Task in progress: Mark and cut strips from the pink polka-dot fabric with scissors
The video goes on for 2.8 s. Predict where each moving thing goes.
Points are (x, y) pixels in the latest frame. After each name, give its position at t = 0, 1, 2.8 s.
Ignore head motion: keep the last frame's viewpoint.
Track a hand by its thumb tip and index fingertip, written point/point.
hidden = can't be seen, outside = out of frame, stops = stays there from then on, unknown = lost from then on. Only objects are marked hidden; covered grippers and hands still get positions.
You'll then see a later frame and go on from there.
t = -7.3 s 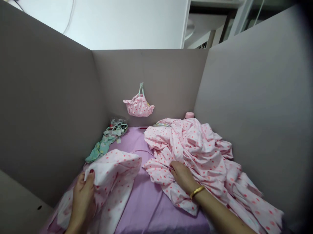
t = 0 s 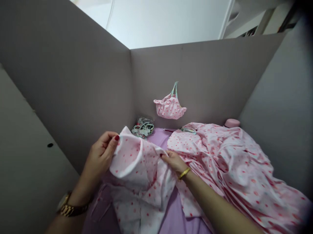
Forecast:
large pink polka-dot fabric: (232, 169) (232, 169) (224, 170)
small pink polka-dot fabric piece: (142, 179) (163, 170) hidden
left hand: (120, 137)/(120, 141) (169, 203)/(174, 193) unknown
right hand: (160, 156)/(159, 155) (183, 217)/(173, 185) (245, 126)/(242, 120)

